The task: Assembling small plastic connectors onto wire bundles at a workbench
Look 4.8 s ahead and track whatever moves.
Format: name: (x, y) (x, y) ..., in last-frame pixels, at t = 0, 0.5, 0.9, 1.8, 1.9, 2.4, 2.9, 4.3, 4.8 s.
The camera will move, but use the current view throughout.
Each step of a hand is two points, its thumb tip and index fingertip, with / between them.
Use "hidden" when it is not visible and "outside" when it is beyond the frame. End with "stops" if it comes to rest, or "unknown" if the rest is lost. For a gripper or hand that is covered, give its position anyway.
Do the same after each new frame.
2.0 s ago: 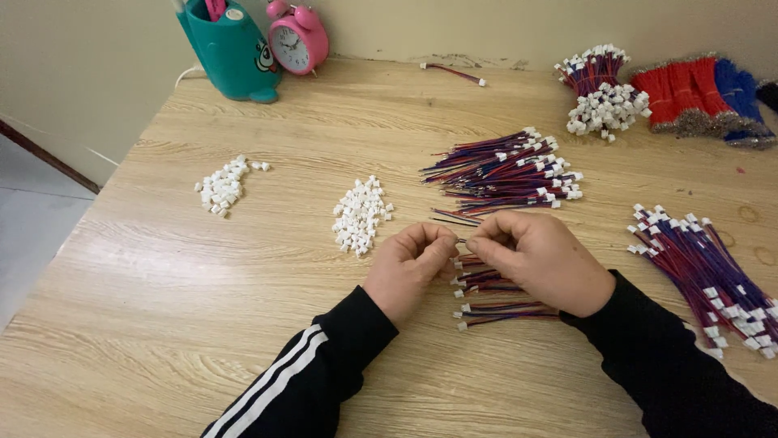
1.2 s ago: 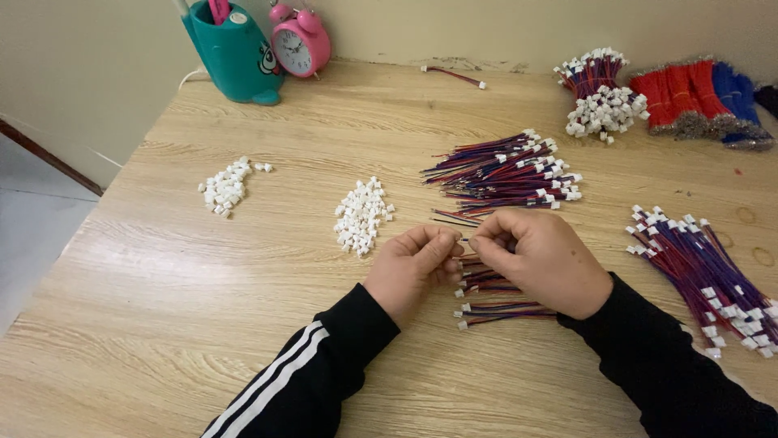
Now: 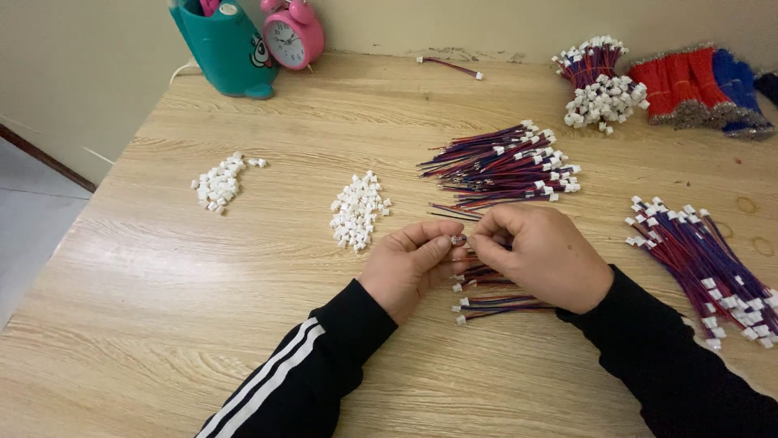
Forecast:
red, blue and black wire bundle: (466, 240) (466, 243) (465, 242) (458, 236) (458, 236) (463, 234) (464, 235) (524, 253) (480, 275)
red, blue and black wire bundle: (458, 213) (458, 213) (458, 213) (458, 213) (458, 213) (458, 213) (458, 213) (481, 218) (478, 221)
left hand: (450, 241)/(459, 230) (451, 241)/(456, 224) (450, 241)/(457, 229) (443, 231)/(450, 221) (443, 231)/(450, 222) (446, 233)/(453, 225) (446, 234)/(455, 228) (504, 296)/(502, 247) (475, 278)/(479, 261)
right hand: (472, 240)/(476, 243) (472, 241)/(475, 248) (471, 238)/(473, 248) (462, 239)/(455, 241) (465, 239)/(459, 243) (473, 235)/(481, 244) (473, 237)/(483, 243) (514, 233)/(526, 220) (526, 228)/(526, 213)

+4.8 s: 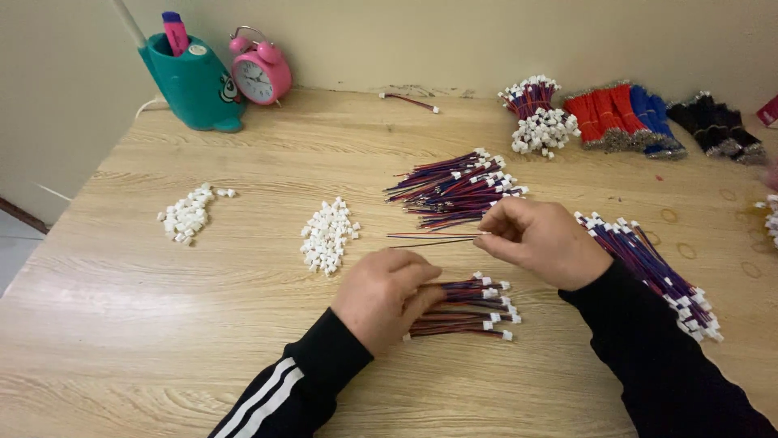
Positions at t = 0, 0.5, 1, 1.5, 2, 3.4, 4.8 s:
red, blue and black wire bundle: (440, 238) (447, 258) (444, 250) (433, 251) (433, 252) (445, 255) (434, 264)
left hand: (438, 291)/(441, 274) (431, 263)/(436, 259) (409, 256)/(410, 266) (415, 256)/(417, 251) (414, 254)/(418, 256) (369, 219)/(364, 216) (417, 267)/(416, 254)
right hand: (482, 242)/(481, 229) (465, 260)/(459, 251) (459, 249)/(461, 221) (445, 245)/(448, 258) (447, 245)/(444, 255) (445, 250)/(446, 259) (442, 263)/(445, 268)

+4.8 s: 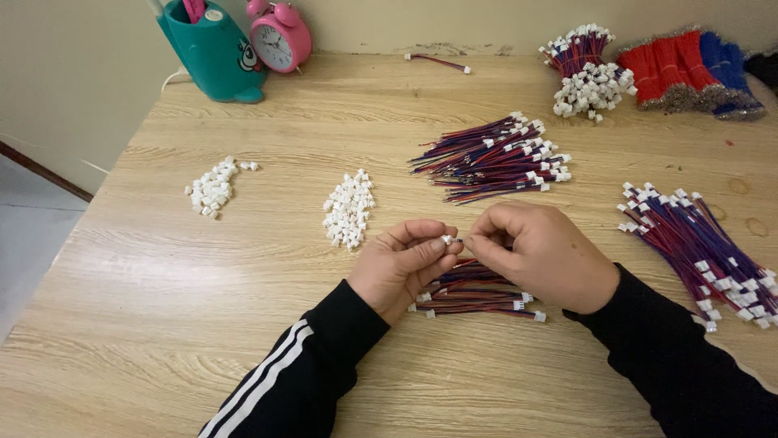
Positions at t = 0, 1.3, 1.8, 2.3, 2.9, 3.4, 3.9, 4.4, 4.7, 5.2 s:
red, blue and black wire bundle: (462, 241) (455, 239) (454, 239) (456, 237) (457, 239) (481, 235) (502, 248) (499, 255) (489, 257) (489, 257)
red, blue and black wire bundle: hidden hidden hidden hidden hidden hidden hidden (500, 183) (511, 165) (453, 240)
left hand: (443, 244)/(442, 230) (438, 237)/(438, 224) (440, 237)/(442, 229) (440, 241)/(444, 231) (444, 240)/(446, 231) (436, 238)/(440, 229) (483, 278)/(478, 248) (478, 269)/(475, 245) (454, 239)/(454, 215) (457, 241)/(467, 236)
right hand: (470, 241)/(473, 245) (459, 244)/(452, 245) (458, 246)/(457, 248) (464, 237)/(472, 241) (457, 235)/(469, 242) (527, 174)/(527, 169) (540, 181)/(539, 170) (538, 186)/(540, 182) (551, 166)/(552, 154) (477, 243)/(466, 227)

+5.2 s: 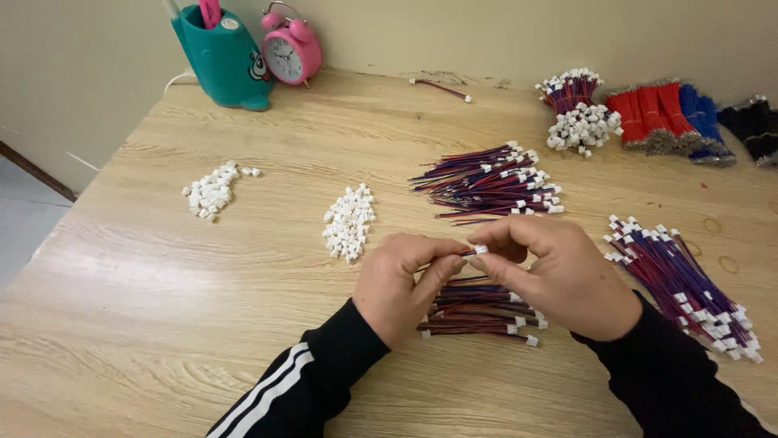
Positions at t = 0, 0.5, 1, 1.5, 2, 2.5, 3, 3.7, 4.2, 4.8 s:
red, blue and black wire bundle: (457, 255) (474, 238) (461, 254) (459, 253) (459, 253) (469, 244) (464, 251) (458, 264) (463, 259) (458, 264)
left hand: (461, 257)/(470, 253) (430, 249)/(429, 263) (449, 252)/(451, 247) (444, 253)/(444, 250) (445, 250)/(445, 252) (378, 249)/(379, 236) (393, 251)/(378, 261) (453, 276)/(444, 256) (444, 264)/(445, 256) (449, 266)/(450, 266)
right hand: (480, 260)/(469, 244) (525, 226)/(519, 194) (468, 252)/(462, 257) (471, 251)/(469, 263) (469, 247)/(457, 243) (478, 245)/(479, 254) (469, 253)/(470, 263) (469, 266)/(465, 271) stops

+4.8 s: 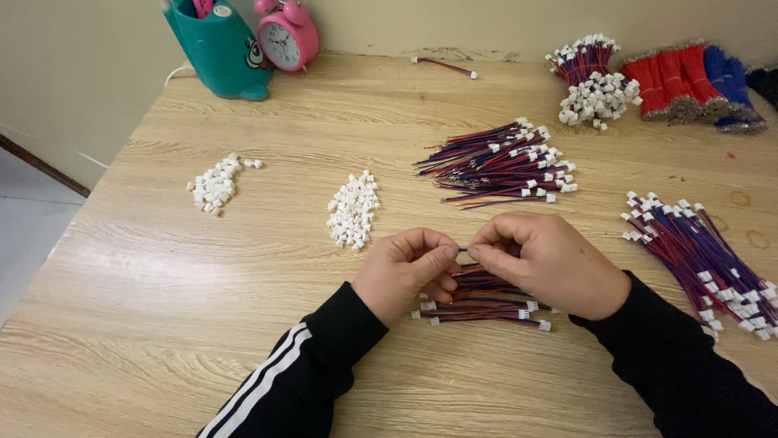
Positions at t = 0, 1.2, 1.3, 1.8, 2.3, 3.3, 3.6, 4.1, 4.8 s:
left hand: (455, 251)/(457, 251) (451, 246)/(452, 251) (450, 247)/(450, 250) (450, 249)/(454, 247) (441, 237)/(454, 237) (443, 242)/(450, 232) (448, 248)/(452, 236) (450, 253)/(449, 237) (461, 257)/(454, 241)

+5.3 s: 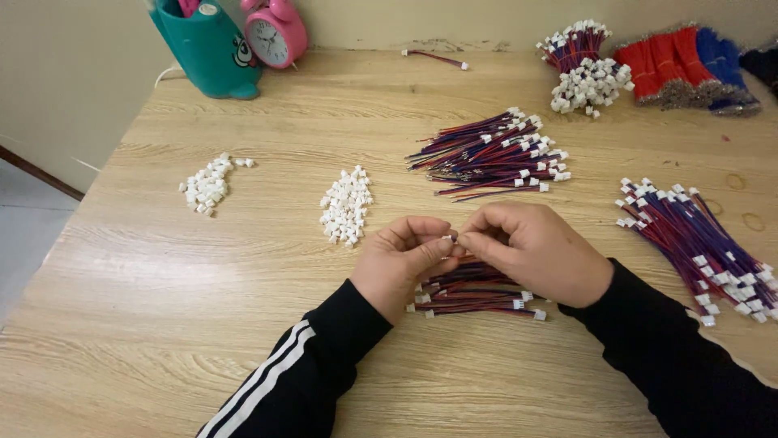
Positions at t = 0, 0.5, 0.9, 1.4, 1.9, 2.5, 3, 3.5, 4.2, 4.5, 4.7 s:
red, blue and black wire bundle: (458, 238) (455, 236) (456, 235) (458, 238) (491, 243) (491, 249) (491, 249) (491, 249) hidden hidden hidden
red, blue and black wire bundle: hidden hidden hidden hidden (488, 192) (483, 187) (484, 189) (480, 218) (462, 233) stops
left hand: (453, 243)/(448, 227) (439, 241)/(436, 225) (440, 242)/(437, 226) (442, 237)/(441, 228) (435, 237)/(445, 226) (441, 241)/(449, 230) (473, 224)/(473, 188) (452, 226)/(456, 229) (443, 236)/(444, 247) (446, 240)/(453, 239) (450, 236)/(457, 227)
right hand: (464, 240)/(460, 243) (461, 239)/(466, 244) (469, 239)/(473, 241) (457, 238)/(461, 240) (533, 193)/(534, 184) (524, 189)/(520, 172) (507, 193)/(511, 186) (526, 217)/(520, 215) (468, 235)/(471, 202) (461, 235)/(454, 237) (467, 232)/(463, 236)

